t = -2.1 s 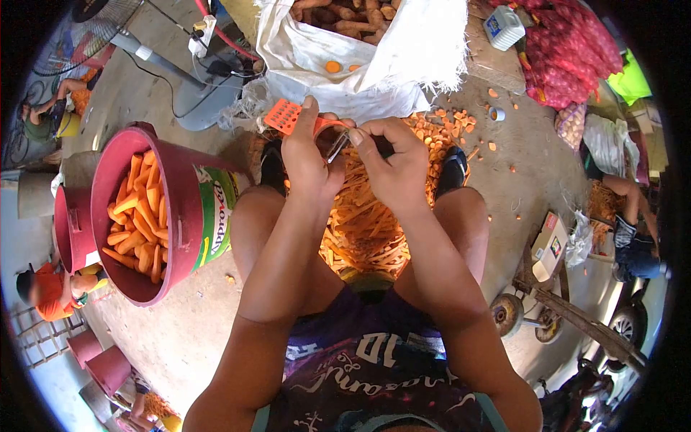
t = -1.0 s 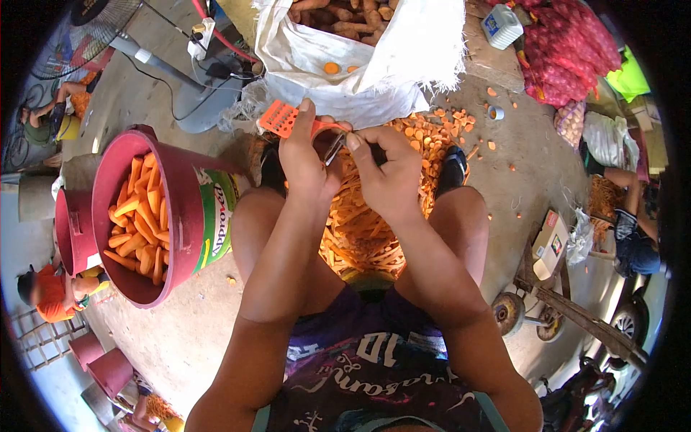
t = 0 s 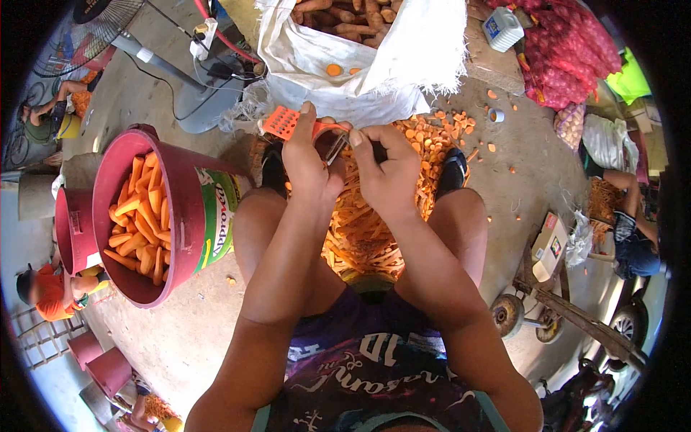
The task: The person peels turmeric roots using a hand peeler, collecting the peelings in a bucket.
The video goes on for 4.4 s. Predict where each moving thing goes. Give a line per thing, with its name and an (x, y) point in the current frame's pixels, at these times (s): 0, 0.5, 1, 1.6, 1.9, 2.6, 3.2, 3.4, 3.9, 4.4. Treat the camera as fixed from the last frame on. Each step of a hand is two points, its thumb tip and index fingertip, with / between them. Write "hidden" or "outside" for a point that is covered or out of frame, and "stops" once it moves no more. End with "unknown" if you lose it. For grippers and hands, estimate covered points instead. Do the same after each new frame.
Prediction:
orange plastic hand peeler: (300, 127) (301, 127) (301, 110) (298, 125) (298, 125) (307, 134) stops
green-handled knife: hidden hidden (365, 147) (378, 166) (379, 161) hidden hidden hidden hidden hidden
left hand: (306, 106)/(323, 118) (306, 104)/(325, 118) (316, 93)/(323, 91) (280, 108)/(301, 72) (275, 103)/(306, 82) (287, 105)/(309, 118) (290, 107)/(306, 124) stops

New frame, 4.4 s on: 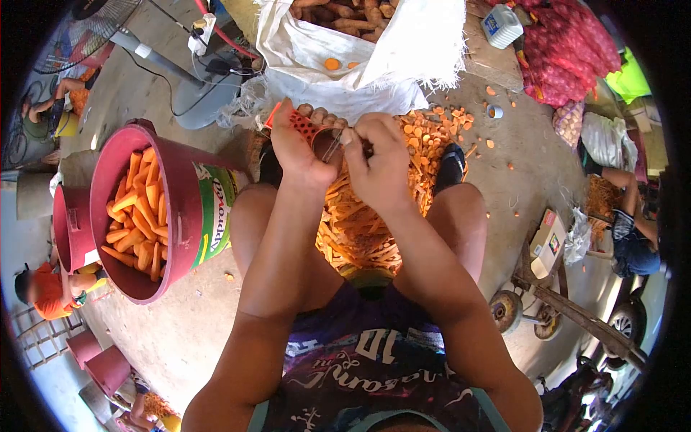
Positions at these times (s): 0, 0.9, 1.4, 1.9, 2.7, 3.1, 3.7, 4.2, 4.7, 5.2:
orange plastic hand peeler: (303, 127) (302, 130) (300, 131) (284, 128) (299, 123) (299, 122) (298, 123) (294, 126) (292, 131) (266, 147)
left hand: (287, 99)/(302, 117) (283, 103)/(301, 118) (282, 102)/(300, 116) (254, 101)/(284, 72) (265, 103)/(279, 68) (261, 100)/(282, 70) (260, 99)/(283, 77) (258, 105)/(282, 84) (259, 111)/(282, 92) (240, 131)/(257, 118)
right hand: (348, 138)/(355, 137) (342, 146)/(348, 146) (337, 151)/(342, 155) (353, 137)/(361, 139) (353, 137)/(363, 135) (353, 137)/(360, 137) (354, 138)/(360, 138) (351, 143)/(358, 144) (343, 153)/(357, 151) (458, 125)/(438, 134)

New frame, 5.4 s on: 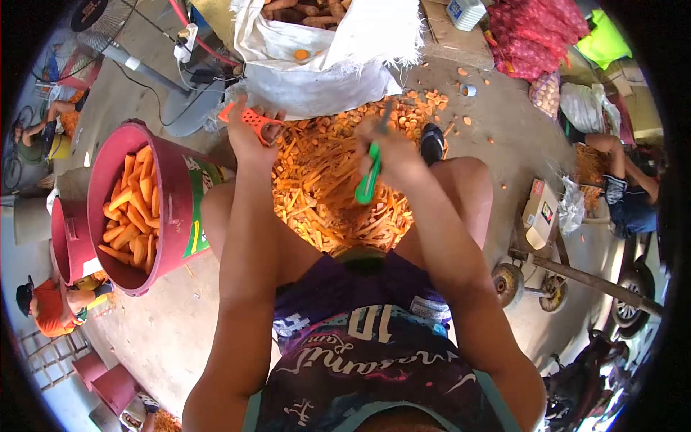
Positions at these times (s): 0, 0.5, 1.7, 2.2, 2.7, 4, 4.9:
orange plastic hand peeler: (253, 119) (326, 129) (374, 70) (340, 127) (357, 149) (349, 115) (338, 146)
green-handled knife: (374, 160) (370, 113) (393, 62) (365, 115) (368, 126) (373, 109) (362, 129)
tapered orange carrot-like root: hidden hidden outside (321, 99) (306, 122) (312, 155) (318, 152)
left hand: (239, 102)/(248, 98) (331, 137)/(317, 123) outside (331, 101)/(319, 107) (314, 116)/(316, 130) (307, 134)/(325, 128) (315, 135)/(334, 129)
right hand: (369, 126)/(360, 137) (345, 111)/(351, 103) (389, 64)/(386, 54) (358, 117)/(356, 106) (375, 136)/(370, 126) (348, 128)/(358, 107) (338, 153)/(342, 125)

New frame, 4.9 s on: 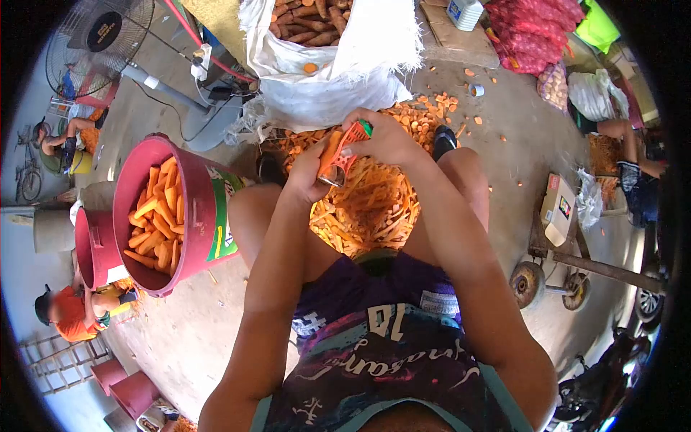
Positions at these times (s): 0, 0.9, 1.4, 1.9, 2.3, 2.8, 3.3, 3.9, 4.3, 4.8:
orange plastic hand peeler: (347, 147) (374, 111) (372, 114) (352, 143) (349, 149) (353, 142) (365, 122) (349, 148) (377, 109) (346, 146)
green-handled knife: (367, 130) (399, 102) (395, 103) (371, 125) (366, 134) (375, 128) (390, 113) (368, 134) (399, 104) (367, 137)
tapered orange carrot-like root: (329, 154) (333, 165) (333, 166) (332, 162) (325, 159) (324, 162) (328, 166) (325, 161) (325, 163) (312, 137)
left hand: (326, 139)/(343, 133) (332, 144)/(346, 149) (329, 141)/(343, 143) (327, 143)/(345, 141) (324, 140)/(338, 140) (321, 141)/(335, 143) (325, 143)/(340, 149) (323, 135)/(341, 139) (328, 139)/(344, 147) (296, 116)/(311, 114)
right hand: (347, 153)/(349, 128) (373, 116)/(386, 97) (369, 120)/(378, 101) (352, 150)/(352, 126) (350, 150)/(353, 126) (353, 145)/(358, 122) (364, 129)/(372, 109) (350, 150)/(355, 121) (372, 116)/(381, 99) (356, 149)/(367, 134)

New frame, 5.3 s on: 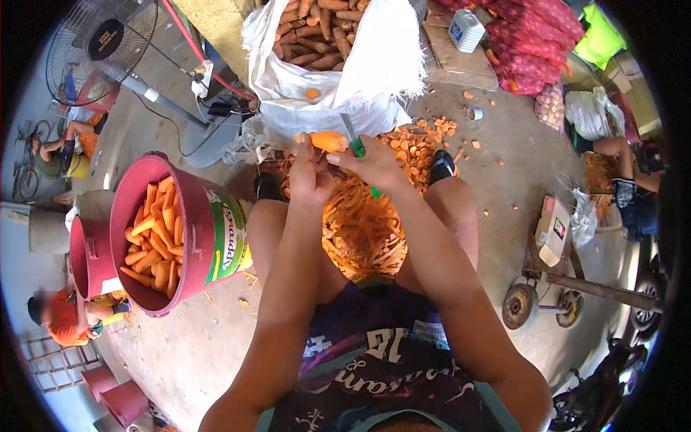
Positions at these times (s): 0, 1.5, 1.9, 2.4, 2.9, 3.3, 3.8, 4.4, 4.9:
orange plastic hand peeler: (340, 171) (394, 94) (388, 91) (353, 153) (364, 173) (353, 183) (371, 151) (353, 182) (350, 186)
green-handled knife: (358, 150) (428, 96) (417, 92) (371, 145) (384, 159) (374, 168) (394, 143) (374, 165) (371, 171)
tapered orange carrot-like root: hidden hidden (327, 41) (332, 136) (324, 179) (336, 188) (341, 197) (336, 191) (331, 189)
left hand: (299, 137)/(316, 131) (330, 34)/(331, 33) (333, 50)/(327, 37) (341, 144)/(334, 150) (312, 164)/(316, 149) (331, 172)/(341, 158) (337, 180)/(348, 167) (334, 176)/(348, 163) (326, 176)/(340, 167)
right hand: (330, 159)/(351, 157) (405, 93)/(408, 88) (403, 90)/(404, 81) (367, 143)/(365, 138) (361, 183)/(366, 155) (353, 190)/(353, 165) (370, 157)/(377, 142) (354, 188)/(356, 165) (350, 193)/(350, 167)

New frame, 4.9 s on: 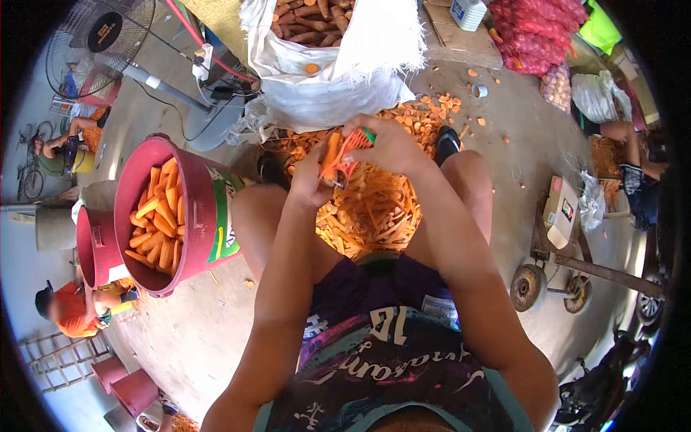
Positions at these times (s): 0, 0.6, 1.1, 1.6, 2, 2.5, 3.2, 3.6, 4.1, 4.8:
orange plastic hand peeler: (349, 151) (348, 155) (375, 119) (364, 131) (348, 153) (349, 154) (346, 157) (355, 136) (369, 120) (344, 156)
green-handled knife: (369, 135) (367, 138) (398, 110) (385, 119) (369, 137) (368, 138) (367, 139) (378, 124) (393, 112) (360, 144)
tapered orange carrot-like root: (330, 157) (331, 158) (339, 168) (336, 166) (325, 163) (328, 166) (331, 163) (327, 168) (332, 171) (316, 155)
left hand: (325, 143)/(339, 135) (326, 139)/(341, 131) (332, 148)/(345, 144) (332, 148)/(346, 142) (325, 143)/(341, 140) (324, 148)/(340, 148) (326, 143)/(346, 146) (321, 146)/(340, 149) (332, 146)/(349, 150) (297, 129)/(316, 134)
right hand: (349, 158)/(348, 132) (349, 158)/(352, 134) (374, 123)/(383, 108) (362, 142)/(364, 121) (351, 159)/(350, 135) (351, 154)/(353, 132) (350, 156)/(350, 133) (354, 144)/(358, 124) (365, 126)/(373, 109) (356, 148)/(349, 133)

